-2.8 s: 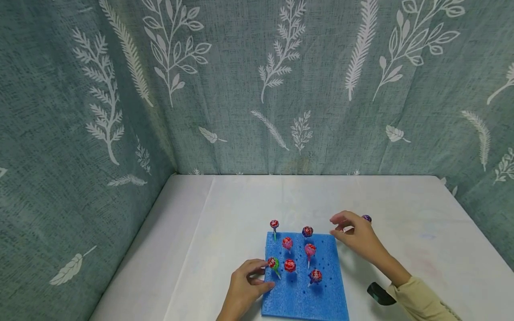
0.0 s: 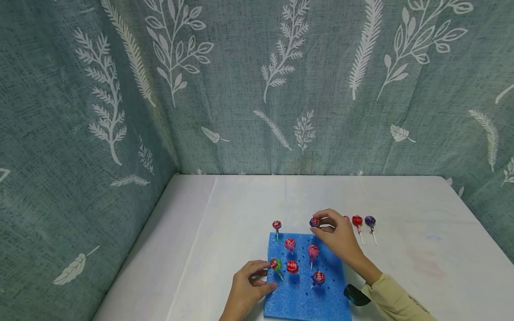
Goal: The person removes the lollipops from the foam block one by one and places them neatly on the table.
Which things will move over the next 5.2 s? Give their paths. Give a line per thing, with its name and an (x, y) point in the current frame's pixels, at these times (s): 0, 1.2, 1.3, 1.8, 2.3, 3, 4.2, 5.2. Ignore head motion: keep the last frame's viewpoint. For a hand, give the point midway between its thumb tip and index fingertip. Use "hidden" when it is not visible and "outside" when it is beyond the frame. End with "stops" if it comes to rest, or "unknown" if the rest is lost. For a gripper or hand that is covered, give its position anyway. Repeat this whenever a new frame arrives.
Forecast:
purple lollipop: (315, 223) (342, 216) (344, 216) (354, 216) (364, 215) (372, 218) (381, 217) (382, 219)
right hand: (305, 222) (331, 215) (334, 215) (343, 214) (352, 214) (361, 215) (371, 214) (370, 219)

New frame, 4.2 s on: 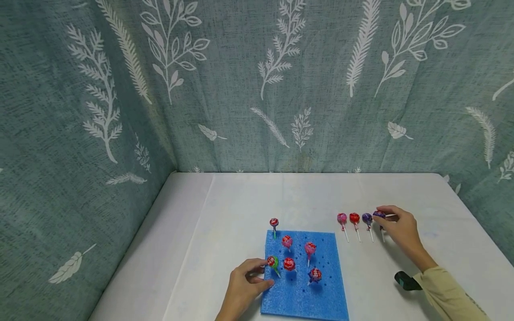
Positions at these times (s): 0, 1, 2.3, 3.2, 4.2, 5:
right hand: (368, 211) (367, 216) (372, 215) (354, 218) (330, 230) (311, 240)

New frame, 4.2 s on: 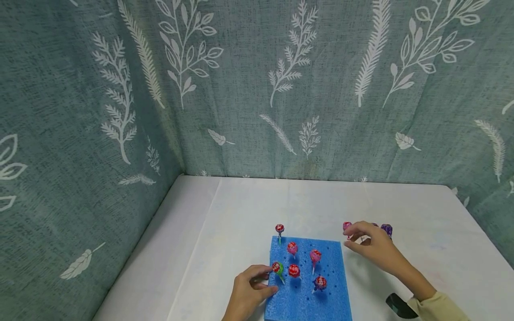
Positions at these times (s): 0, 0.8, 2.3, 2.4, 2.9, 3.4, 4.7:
pink lollipop: (316, 256) (316, 256) (317, 254) (322, 252) (345, 240) (368, 232) (400, 223)
right hand: (336, 237) (317, 247) (307, 252) (313, 249) (335, 238) (357, 229) (389, 219)

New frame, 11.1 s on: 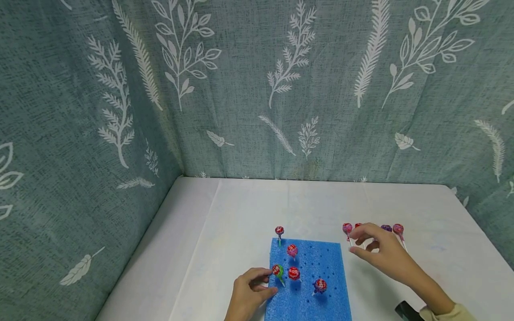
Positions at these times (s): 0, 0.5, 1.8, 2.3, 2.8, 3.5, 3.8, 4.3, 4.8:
purple lollipop: (320, 285) (320, 285) (317, 286) (319, 278) (329, 267) (342, 259) (345, 256) (349, 253) (355, 253)
right hand: (341, 242) (328, 254) (304, 286) (306, 276) (316, 264) (330, 255) (333, 252) (338, 250) (342, 248)

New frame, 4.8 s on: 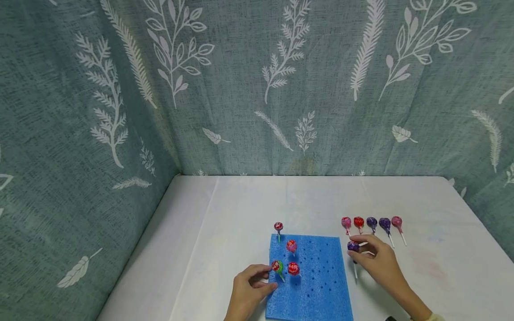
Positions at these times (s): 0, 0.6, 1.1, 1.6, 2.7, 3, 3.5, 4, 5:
right hand: (341, 243) (343, 246) (343, 250) (344, 252) (344, 250) (344, 244) (329, 246) (315, 246) (282, 248)

